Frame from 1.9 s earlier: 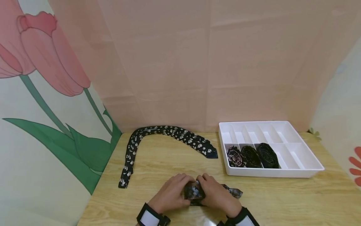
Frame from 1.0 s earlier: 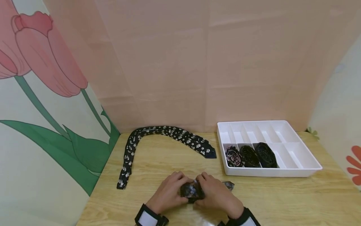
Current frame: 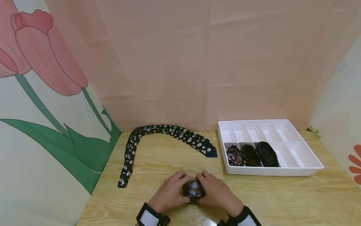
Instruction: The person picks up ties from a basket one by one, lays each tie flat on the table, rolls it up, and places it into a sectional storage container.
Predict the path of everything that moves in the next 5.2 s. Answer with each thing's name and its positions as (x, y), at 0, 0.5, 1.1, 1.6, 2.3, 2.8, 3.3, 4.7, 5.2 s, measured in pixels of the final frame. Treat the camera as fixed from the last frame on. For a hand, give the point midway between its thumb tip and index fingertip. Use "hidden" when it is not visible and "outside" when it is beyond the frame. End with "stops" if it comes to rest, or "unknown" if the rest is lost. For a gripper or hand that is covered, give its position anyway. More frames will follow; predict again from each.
gray and brown floral tie: (193, 190) (195, 191) (195, 192) (193, 192) (196, 192) (196, 191) (196, 187) (195, 185) (200, 181)
left hand: (203, 189) (204, 191) (204, 191) (204, 192) (206, 184) (209, 188) (205, 187) (203, 185) (199, 170)
right hand: (205, 192) (207, 193) (206, 193) (204, 194) (208, 192) (206, 191) (209, 189) (204, 188) (209, 182)

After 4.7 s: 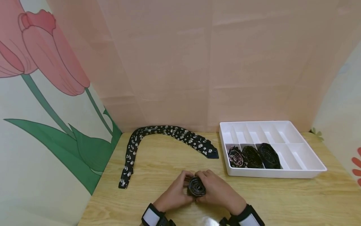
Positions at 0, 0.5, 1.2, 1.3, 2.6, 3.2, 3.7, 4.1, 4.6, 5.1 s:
gray and brown floral tie: (196, 186) (201, 183) (220, 160) (222, 158) (251, 133) (260, 130) (260, 129) (258, 130) stops
left hand: (204, 187) (200, 171) (214, 161) (216, 160) (240, 163) stops
right hand: (206, 189) (210, 183) (230, 158) (231, 156) (261, 132) (270, 132) (271, 129) (268, 131) stops

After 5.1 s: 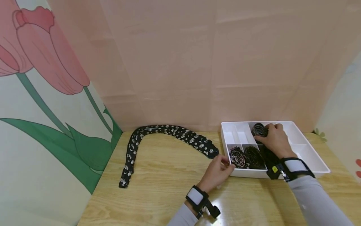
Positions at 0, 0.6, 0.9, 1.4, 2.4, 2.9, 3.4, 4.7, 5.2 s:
black tie with white pattern: (165, 129) (165, 129) (165, 129) (165, 129) (165, 129) (165, 129) (166, 130) (189, 158) (205, 171)
left hand: (241, 164) (241, 165) (241, 165) (240, 164) (178, 159) (144, 164) (137, 170) (147, 168) (143, 169)
right hand: (270, 133) (269, 136) (270, 136) (268, 137) (220, 148) (217, 149) (219, 150) (248, 178) (297, 189)

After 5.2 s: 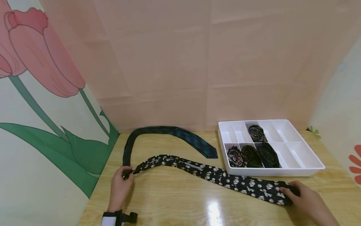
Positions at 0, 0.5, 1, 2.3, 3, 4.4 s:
black tie with white pattern: (203, 171) (217, 181) (222, 182) (227, 184) (231, 184) (238, 184)
left hand: (141, 170) (137, 171) (139, 175) (145, 178) (151, 178) (166, 184)
right hand: (293, 186) (318, 186) (325, 185) (202, 185) (200, 186) (188, 184)

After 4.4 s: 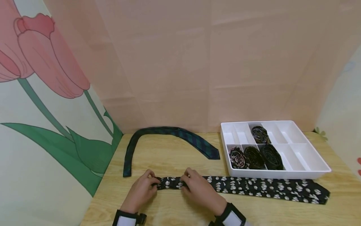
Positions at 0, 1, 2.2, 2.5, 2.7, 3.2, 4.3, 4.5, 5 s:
left hand: (167, 185) (172, 183) (179, 188) (182, 189) (185, 188) (187, 191) (190, 192) (191, 192) (193, 194)
right hand: (190, 185) (176, 189) (181, 186) (182, 187) (185, 187) (187, 190) (190, 191) stops

